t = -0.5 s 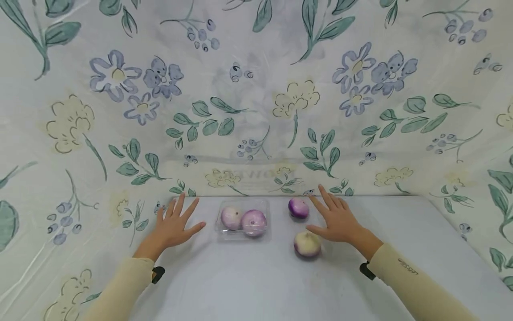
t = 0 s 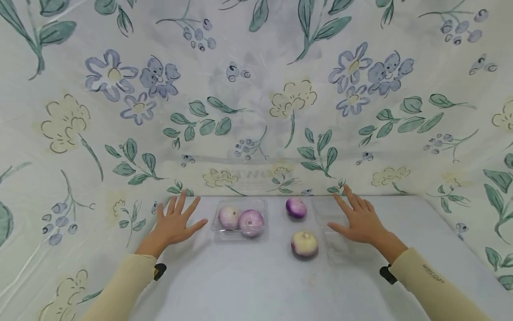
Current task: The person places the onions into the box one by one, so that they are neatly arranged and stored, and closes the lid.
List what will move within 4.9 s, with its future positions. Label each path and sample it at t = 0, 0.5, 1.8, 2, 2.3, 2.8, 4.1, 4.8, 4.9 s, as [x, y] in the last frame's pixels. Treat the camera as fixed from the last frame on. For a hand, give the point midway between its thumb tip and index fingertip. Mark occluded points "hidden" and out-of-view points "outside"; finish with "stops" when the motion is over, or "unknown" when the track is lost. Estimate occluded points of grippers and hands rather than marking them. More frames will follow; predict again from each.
right hand: [318, 208] [330, 209] [345, 227] [345, 228] [345, 228] [348, 232] stops

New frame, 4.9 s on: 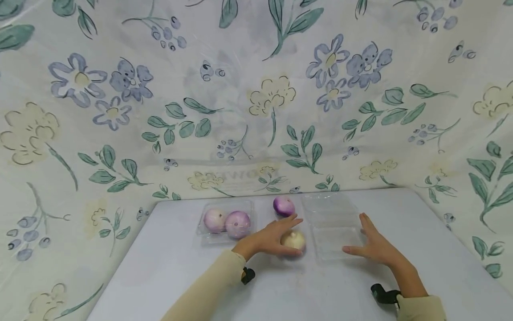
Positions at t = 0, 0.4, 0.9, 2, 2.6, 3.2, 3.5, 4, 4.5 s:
yellowish-white onion: [293, 243] [294, 242] [294, 242] [290, 232] [311, 222] [335, 228] [343, 230] [347, 233] [352, 234]
left hand: [288, 234] [291, 239] [289, 243] [286, 233] [305, 224] [330, 230] [338, 229] [340, 230] [345, 232]

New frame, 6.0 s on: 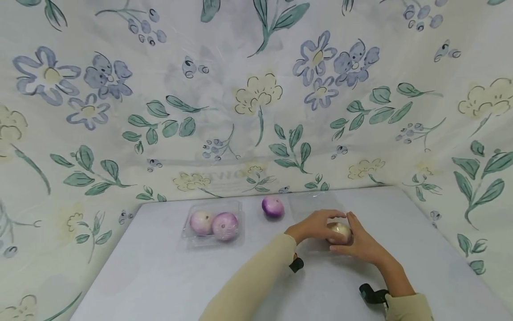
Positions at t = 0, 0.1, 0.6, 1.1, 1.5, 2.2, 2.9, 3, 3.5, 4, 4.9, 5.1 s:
deep purple onion: [273, 207] [273, 207] [273, 207] [273, 207] [273, 207] [273, 207] [273, 207] [276, 208] [276, 208] [278, 202] [307, 209] [312, 216]
left hand: [331, 226] [331, 223] [321, 211] [309, 200] [299, 195] [281, 189] [271, 198] [270, 199] [269, 204] [271, 197] [300, 207] [306, 215]

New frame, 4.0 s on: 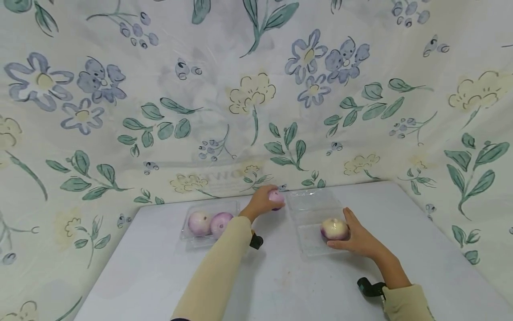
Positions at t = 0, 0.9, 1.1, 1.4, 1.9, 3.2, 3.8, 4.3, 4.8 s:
deep purple onion: [275, 200] [303, 206] [309, 213] [313, 221] [312, 228] stops
left hand: [268, 195] [297, 204] [303, 212] [307, 220] [306, 226] [300, 213] [289, 201] [284, 203] [281, 203]

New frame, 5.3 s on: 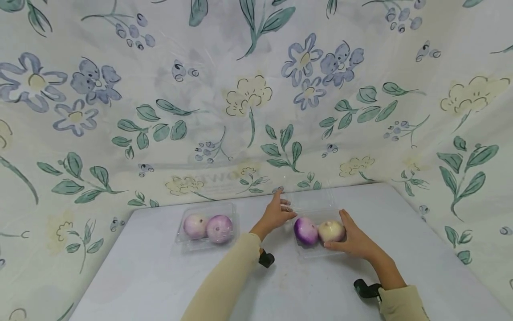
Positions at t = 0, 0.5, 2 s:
left hand: [276, 199] [286, 204] [284, 225]

